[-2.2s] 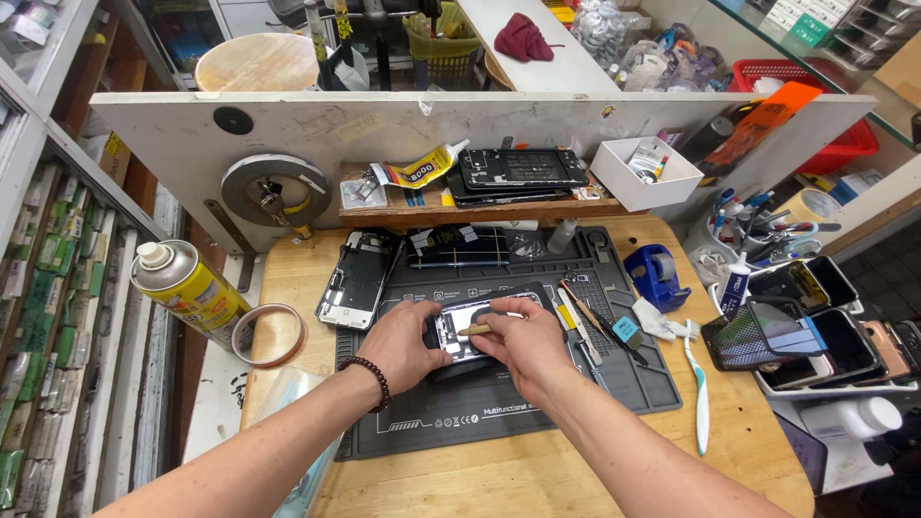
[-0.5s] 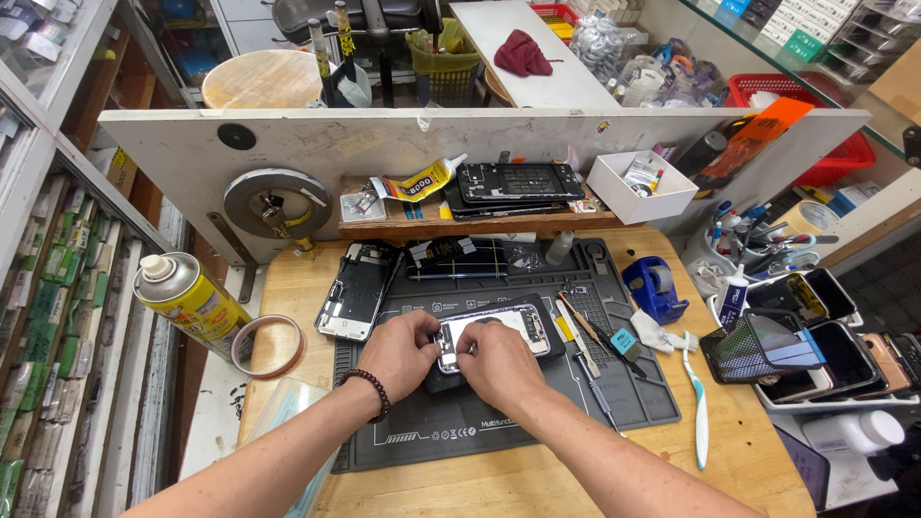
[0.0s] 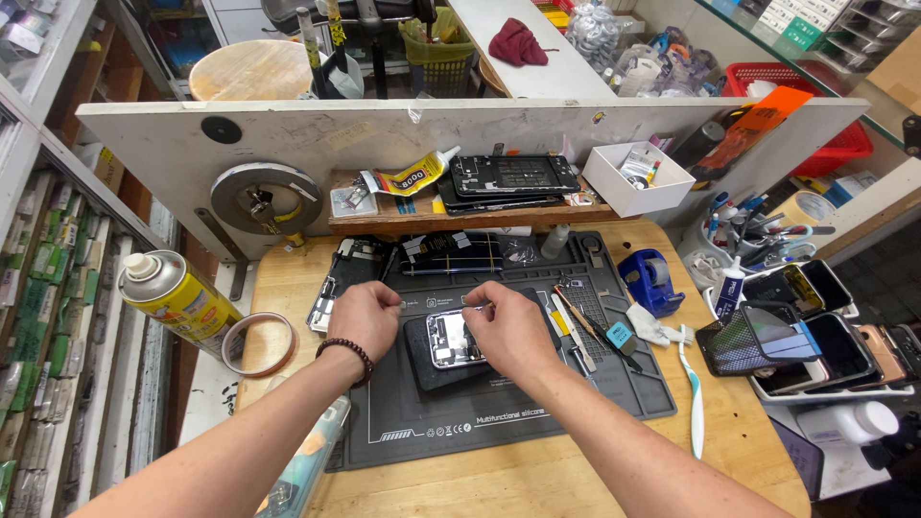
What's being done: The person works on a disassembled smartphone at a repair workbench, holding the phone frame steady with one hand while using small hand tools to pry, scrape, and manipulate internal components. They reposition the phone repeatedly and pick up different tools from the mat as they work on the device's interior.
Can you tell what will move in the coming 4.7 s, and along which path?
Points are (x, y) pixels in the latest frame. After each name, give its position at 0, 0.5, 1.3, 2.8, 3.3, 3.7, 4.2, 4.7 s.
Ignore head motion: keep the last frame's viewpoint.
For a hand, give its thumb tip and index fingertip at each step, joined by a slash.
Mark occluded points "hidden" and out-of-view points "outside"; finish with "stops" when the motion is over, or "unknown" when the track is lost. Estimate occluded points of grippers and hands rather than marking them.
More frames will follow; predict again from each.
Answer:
black rectangular support pad: (469, 353) (469, 353) (477, 346) (479, 349) (477, 344) (485, 340) stops
brass precision screwdriver: hidden hidden (507, 313) (480, 334) (472, 338) hidden hidden hidden
left hand: (395, 308)/(395, 305) (388, 300)/(395, 291) (430, 366)/(428, 300) (454, 382)/(432, 304) stops
right hand: (467, 314)/(471, 305) (504, 308)/(498, 295) (519, 283)/(512, 280) (475, 322)/(472, 308) (470, 327)/(465, 316) (456, 334)/(462, 325) (455, 332)/(462, 325) (458, 338)/(450, 331)

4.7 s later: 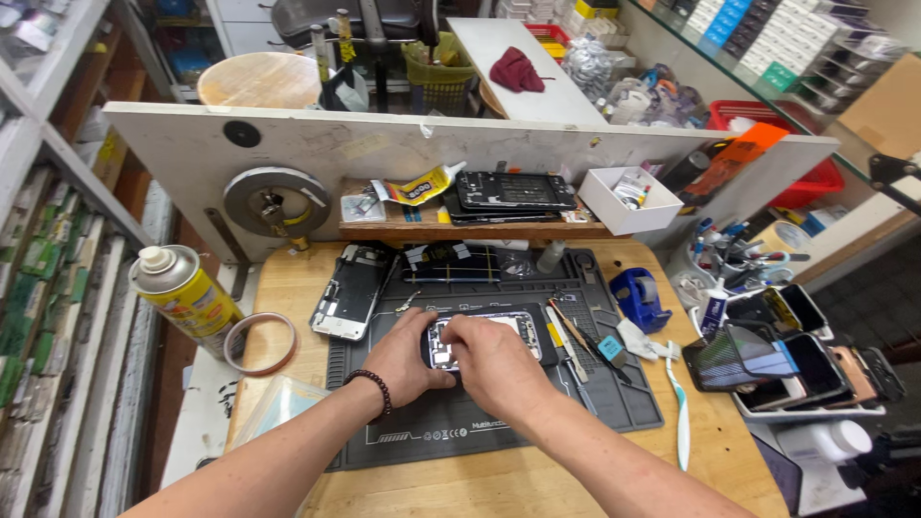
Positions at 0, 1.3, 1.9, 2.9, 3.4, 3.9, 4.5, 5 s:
left hand: (450, 386)/(432, 314) (431, 365)/(425, 350) stops
right hand: (454, 346)/(446, 339) (490, 325)/(487, 315) (476, 340)/(474, 328) (477, 339)/(471, 329) (474, 339)/(469, 329) (451, 364)/(434, 348) (467, 336)/(466, 329) (480, 338)/(482, 338)

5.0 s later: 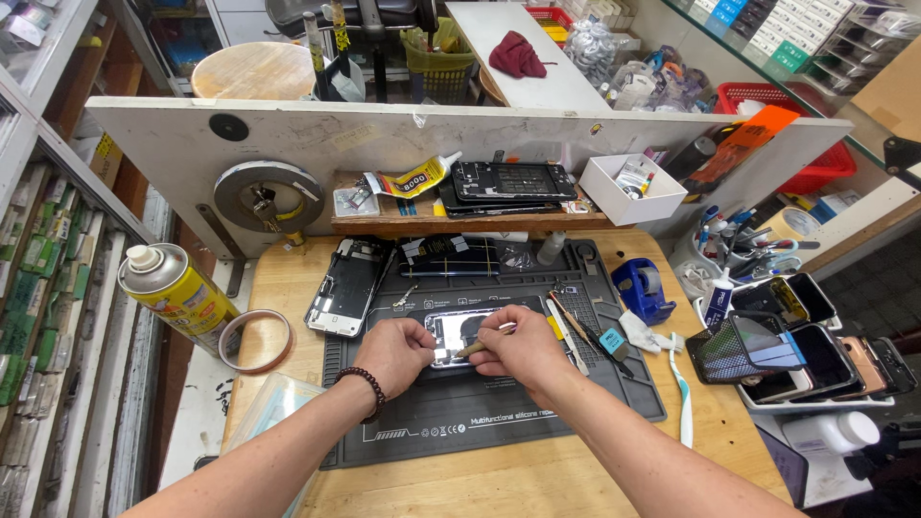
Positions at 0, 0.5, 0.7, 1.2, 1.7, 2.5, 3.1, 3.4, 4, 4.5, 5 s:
brass precision screwdriver: (481, 344) (479, 347) (479, 344) (481, 332) (485, 326) (566, 404) (554, 390) (535, 380) stops
slim gray metal hand tool: hidden hidden hidden hidden hidden hidden hidden hidden hidden (593, 394) (503, 293)
left hand: (431, 356)/(429, 350) (431, 358)/(429, 352) (430, 358)/(428, 351) (443, 351)/(433, 337) (426, 318)/(424, 317) (422, 305)/(434, 302) (432, 395)/(417, 309) (435, 388)/(414, 313) (439, 384)/(420, 314) stops
right hand: (481, 332)/(483, 332) (482, 331)/(486, 334) (485, 328)/(488, 332) (493, 311)/(494, 327) (496, 308)/(497, 322) (557, 403)/(551, 384) (546, 379)/(563, 361) (549, 371)/(570, 352) (556, 363)/(567, 357) (579, 383)/(597, 380) (495, 301)/(502, 268)

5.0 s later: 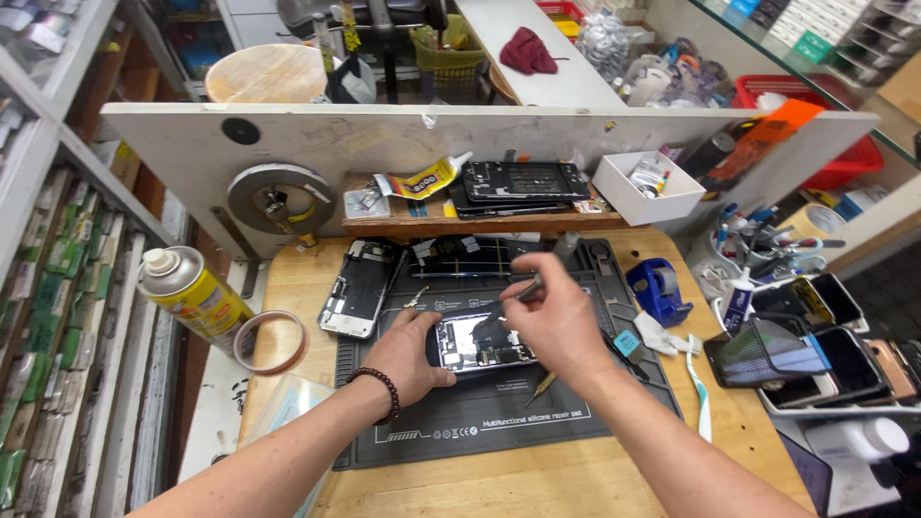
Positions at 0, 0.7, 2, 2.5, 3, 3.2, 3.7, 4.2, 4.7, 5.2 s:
slim gray metal hand tool: (515, 295) (482, 312) hidden hidden (481, 306) (491, 307) (486, 304) (509, 305) (508, 305) (490, 305)
left hand: (450, 384)/(434, 317) (455, 383)/(439, 317) (454, 384)/(445, 326) (455, 385)/(442, 316) (455, 384)/(437, 316) (455, 382)/(433, 311) (424, 337)/(423, 333) (401, 316)/(413, 310) (396, 312)/(406, 304) (450, 380)/(429, 318)
right hand: (507, 302)/(514, 269) (476, 319)/(475, 294) (438, 318)/(424, 314) (450, 313)/(440, 306) (476, 317)/(458, 298) (486, 312)/(471, 291) (481, 303)/(476, 282) (504, 301)/(497, 286) (500, 302)/(493, 288) (480, 307)/(474, 290)

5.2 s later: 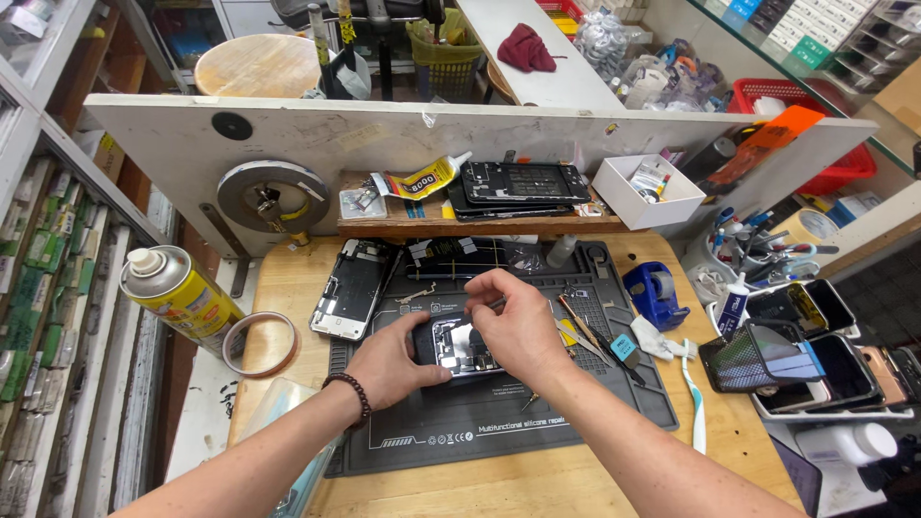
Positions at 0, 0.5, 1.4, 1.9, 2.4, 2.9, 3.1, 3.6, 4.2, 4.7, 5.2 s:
opened smartphone frame: (481, 345) (478, 345) (484, 348) (484, 345) (491, 342) (488, 345) (488, 345) (488, 345) (498, 356) (499, 359) (506, 370)
black rectangular support pad: (475, 350) (475, 350) (481, 353) (481, 348) (488, 345) (485, 350) (485, 350) (485, 350) (494, 361) (495, 365) (502, 374)
slim gray metal hand tool: (486, 307) (481, 309) hidden hidden (459, 289) (467, 296) (466, 295) (500, 294) (519, 295) (544, 286) hidden
left hand: (444, 382)/(424, 318) (452, 377)/(436, 316) (458, 378)/(440, 324) (457, 380)/(440, 319) (451, 375)/(421, 311) (428, 340)/(423, 338) (402, 323)/(399, 320) (393, 319)/(404, 310) (414, 344)/(414, 353) (431, 348)/(410, 353) (437, 384)/(433, 376)
right hand: (476, 308)/(470, 291) (471, 306)/(465, 290) (431, 306)/(433, 300) (443, 294)/(425, 286) (467, 300)/(448, 281) (463, 304)/(449, 285) (470, 286)/(461, 271) (492, 292)/(484, 277) (512, 289)/(510, 276) (546, 277)/(546, 259) (551, 318)/(553, 316)

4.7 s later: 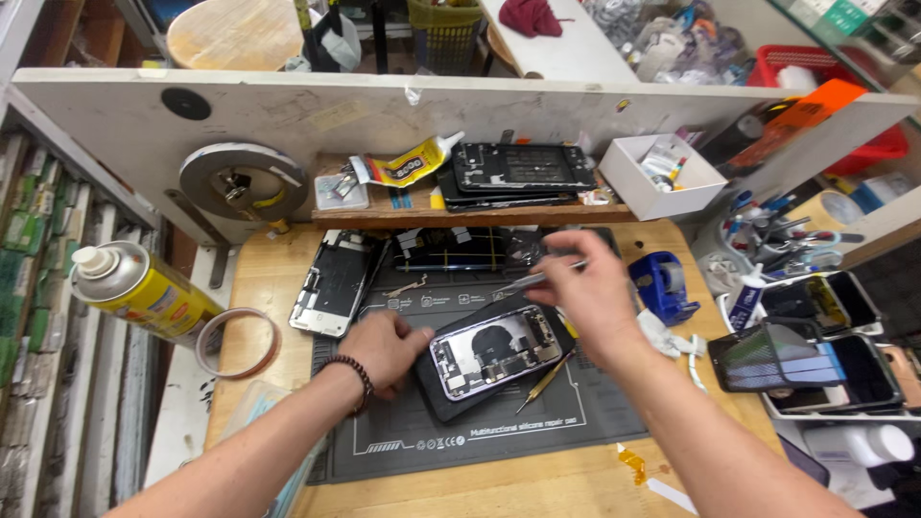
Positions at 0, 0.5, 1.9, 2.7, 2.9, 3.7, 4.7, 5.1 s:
opened smartphone frame: (495, 353) (503, 361) (517, 377) (520, 367) (526, 369) (522, 351) (513, 335) (504, 327)
black rectangular support pad: (491, 358) (499, 365) (511, 381) (516, 370) (524, 371) (524, 350) (511, 337) (502, 332)
brass precision screwdriver: (544, 383) (544, 383) (544, 383) (562, 450) (567, 434) hidden hidden (594, 368)
slim gray metal hand tool: (544, 275) hidden hidden hidden hidden hidden hidden (572, 302)
left hand: (425, 338)/(404, 342) (431, 376)/(427, 366) (393, 318)/(390, 318) (490, 414)/(470, 326) (495, 434)/(493, 329) (482, 409)/(466, 339) (473, 402)/(456, 317) (462, 384)/(442, 324)
right hand: (546, 266)/(547, 246) (551, 306)/(554, 303) (561, 327)/(568, 324) (593, 452)/(609, 421) (604, 443)/(608, 409) (581, 305)/(576, 300) (581, 331)/(576, 312) (579, 262)/(569, 265)

